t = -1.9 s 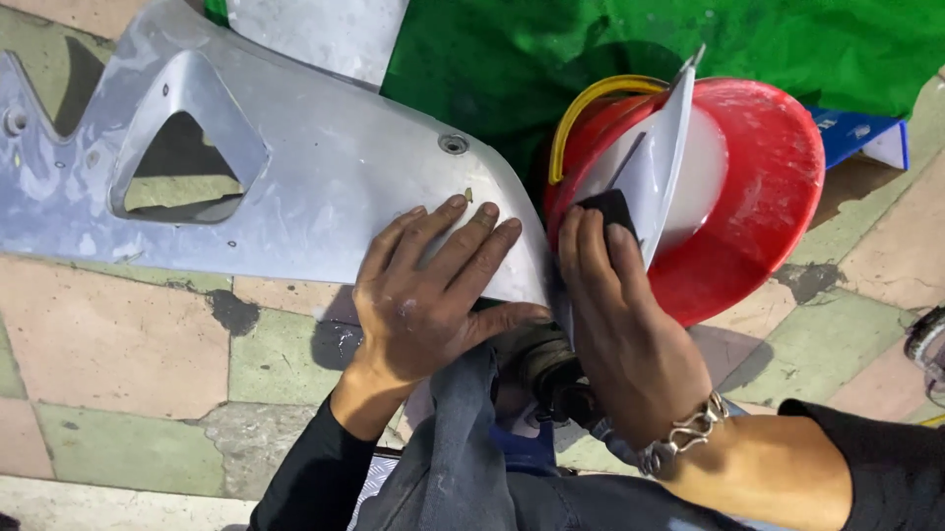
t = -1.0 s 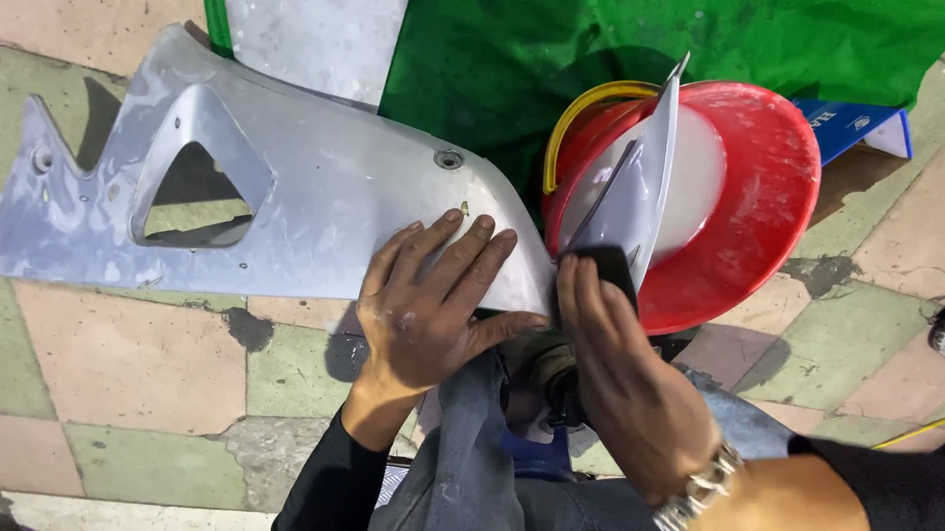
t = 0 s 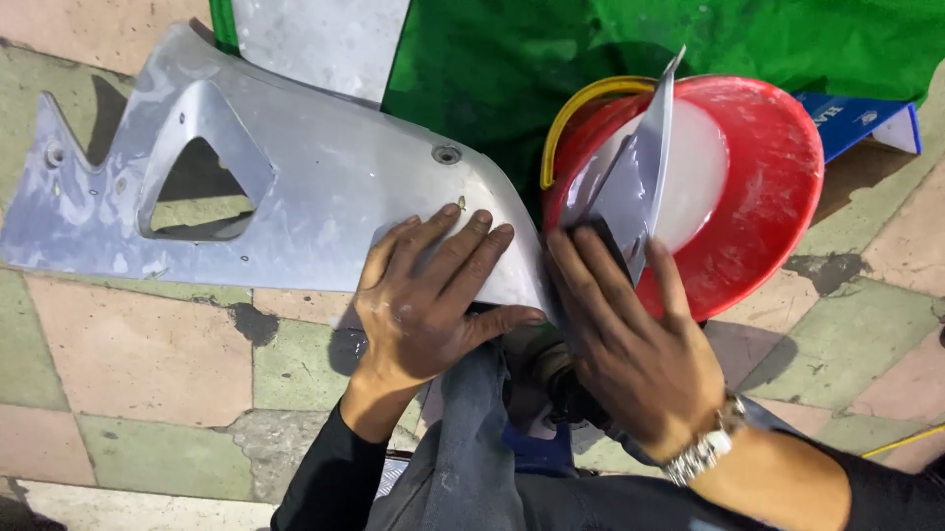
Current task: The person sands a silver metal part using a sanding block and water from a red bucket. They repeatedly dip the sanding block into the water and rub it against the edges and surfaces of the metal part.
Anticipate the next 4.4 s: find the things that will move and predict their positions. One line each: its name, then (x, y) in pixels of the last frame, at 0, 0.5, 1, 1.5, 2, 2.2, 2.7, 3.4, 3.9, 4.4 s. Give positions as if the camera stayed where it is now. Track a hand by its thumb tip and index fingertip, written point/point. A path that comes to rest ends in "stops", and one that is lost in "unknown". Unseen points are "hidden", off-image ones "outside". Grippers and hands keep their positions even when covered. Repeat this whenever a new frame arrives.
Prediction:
silver fairing panel: (351, 198) (347, 199) (347, 205) (344, 200) (349, 196) (367, 190) (337, 240) (340, 210) (327, 220) (308, 206)
black sanding block: (600, 251) (614, 299) (603, 248) (590, 294) (594, 310) (596, 317) (601, 335) (581, 333) (564, 322) (594, 326)
left hand: (544, 309)/(504, 228) (542, 306)/(502, 231) (547, 311)/(505, 234) (542, 311)/(500, 231) (545, 302)/(502, 223) (544, 289)/(501, 213) (510, 281)/(523, 236) (480, 239)/(532, 197) (467, 293)/(462, 269) (518, 265)/(521, 299)
right hand: (580, 318)/(552, 250) (595, 369)/(568, 301) (584, 329)/(550, 250) (592, 354)/(566, 304) (657, 227)/(655, 200) (683, 251)/(679, 209) (546, 384)/(573, 342) (561, 383)/(571, 343) (522, 380)/(545, 340) (512, 391)/(568, 342)

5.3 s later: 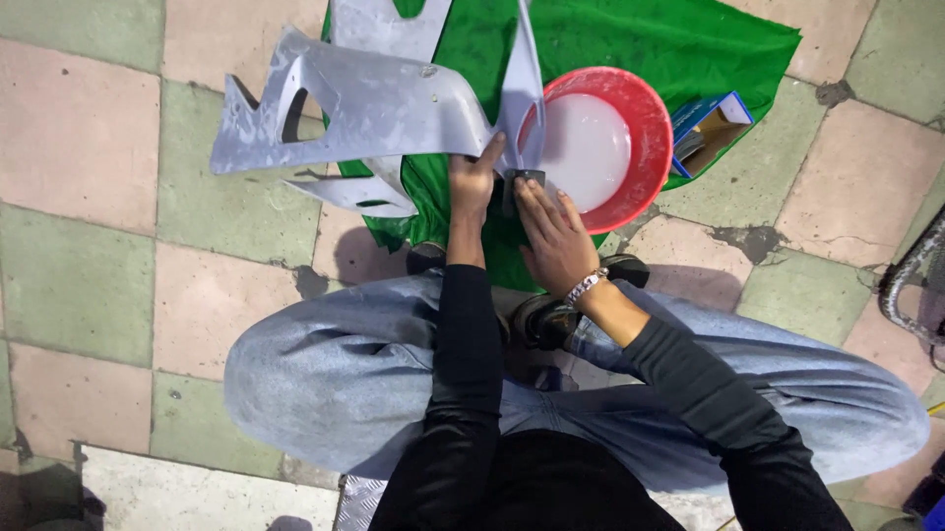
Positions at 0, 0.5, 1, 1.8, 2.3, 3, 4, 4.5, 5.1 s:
silver fairing panel: (390, 108) (383, 101) (396, 94) (400, 98) (461, 85) (460, 50) (479, 71) (456, 96) (455, 76)
black sanding block: (526, 187) (537, 199) (559, 187) (578, 164) (593, 179) (598, 170) (605, 128) (576, 128) (576, 142)
left hand: (500, 140)/(486, 135) (508, 135)/(495, 136) (483, 131)/(489, 147) (511, 160)/(495, 145) (536, 185)/(524, 167) (523, 167)/(510, 176) (568, 142)/(565, 163) (552, 136)/(549, 161) (537, 139)/(534, 159)
right hand: (523, 249)/(514, 192) (528, 259)/(533, 199) (551, 180)/(551, 174) (592, 167)/(598, 153) (610, 175)/(612, 161) (604, 174)/(597, 167) (585, 129)/(616, 98) (560, 136)/(591, 134) (559, 139)/(593, 112)

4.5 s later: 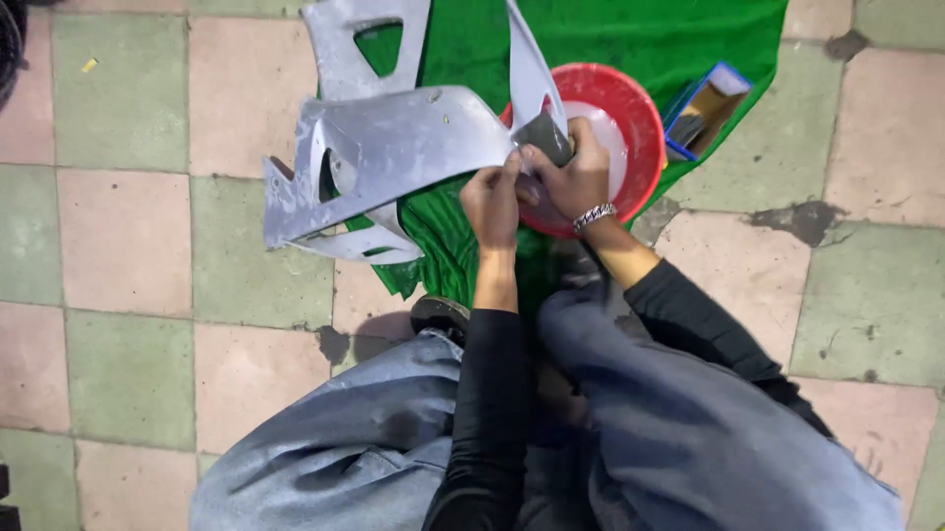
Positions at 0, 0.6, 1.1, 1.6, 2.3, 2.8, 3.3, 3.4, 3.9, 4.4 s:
silver fairing panel: (409, 143) (408, 121) (412, 131) (392, 142) (394, 137) (393, 132) (399, 128) stops
black sanding block: (542, 140) (542, 155) (555, 170) (535, 149) (524, 151) (538, 165) (547, 165) (549, 166) (558, 166) (541, 143)
left hand: (514, 156)/(520, 181) (504, 160)/(507, 181) (500, 145)/(505, 159) (491, 155)/(509, 180) (488, 153)/(507, 183) (487, 151)/(508, 179) (489, 148)/(509, 175) (488, 147)/(510, 176) (493, 136)/(519, 166) (490, 137)/(517, 169)
right hand: (527, 152)/(559, 142) (524, 157)/(553, 120) (532, 180)/(565, 125) (514, 155)/(536, 139) (502, 152)/(532, 133) (514, 169)/(535, 136) (588, 186)/(591, 185) (582, 176)/(578, 164) (533, 163)/(561, 161) (516, 141)/(548, 130)

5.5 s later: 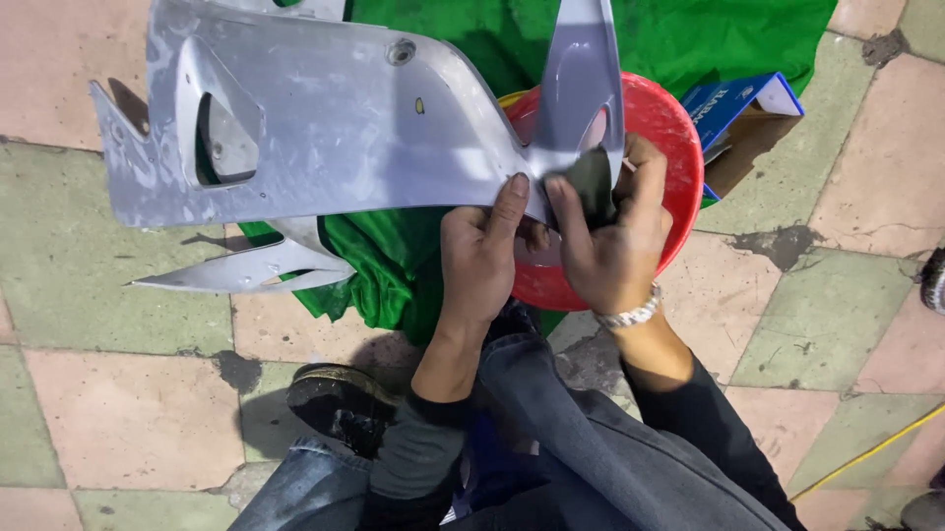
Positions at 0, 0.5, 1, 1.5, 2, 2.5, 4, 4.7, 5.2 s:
black sanding block: (585, 186) (587, 198) (588, 192) (581, 185) (573, 183) (575, 184) (676, 230) (591, 172) (598, 205)
left hand: (518, 181)/(547, 238) (520, 179)/(548, 235) (519, 186)/(549, 233) (518, 187)/(546, 233) (518, 189)/(544, 237) (516, 185)/(540, 241) (521, 173)/(550, 215) stops
right hand: (556, 174)/(612, 137) (559, 193)/(611, 137) (557, 182)/(598, 154) (559, 173)/(598, 158) (539, 171)/(596, 166) (546, 162)/(594, 165) (637, 212)/(664, 202) (544, 149)/(606, 146) (560, 192)/(614, 130)

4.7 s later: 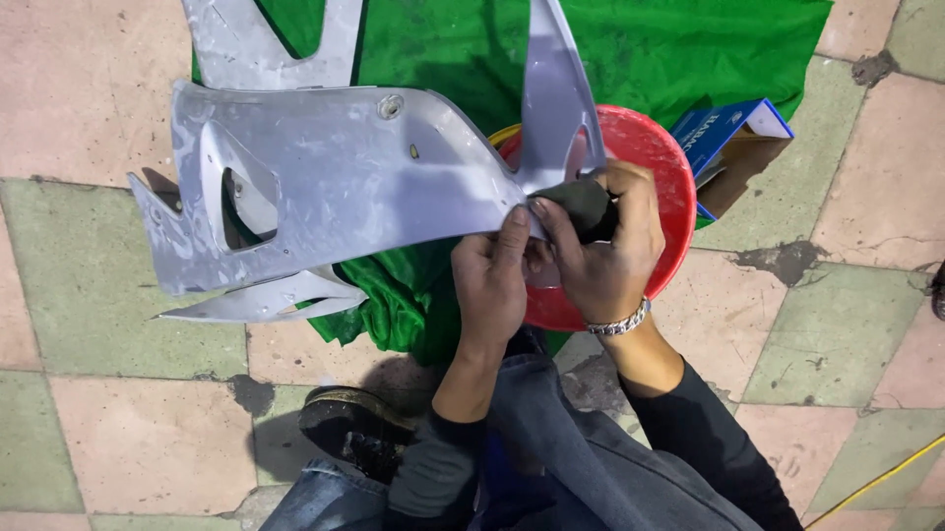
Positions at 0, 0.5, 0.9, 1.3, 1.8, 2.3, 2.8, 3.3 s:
black sanding block: (577, 208) (586, 236) (585, 234) (587, 233) (585, 239) (577, 228) (579, 236) hidden
right hand: (535, 190)/(589, 186) (553, 226)/(596, 171) (555, 220)/(598, 160) (558, 229)/(597, 155) (547, 232)/(589, 159) (544, 216)/(591, 174) (546, 228)/(579, 173) (595, 256)/(597, 214)

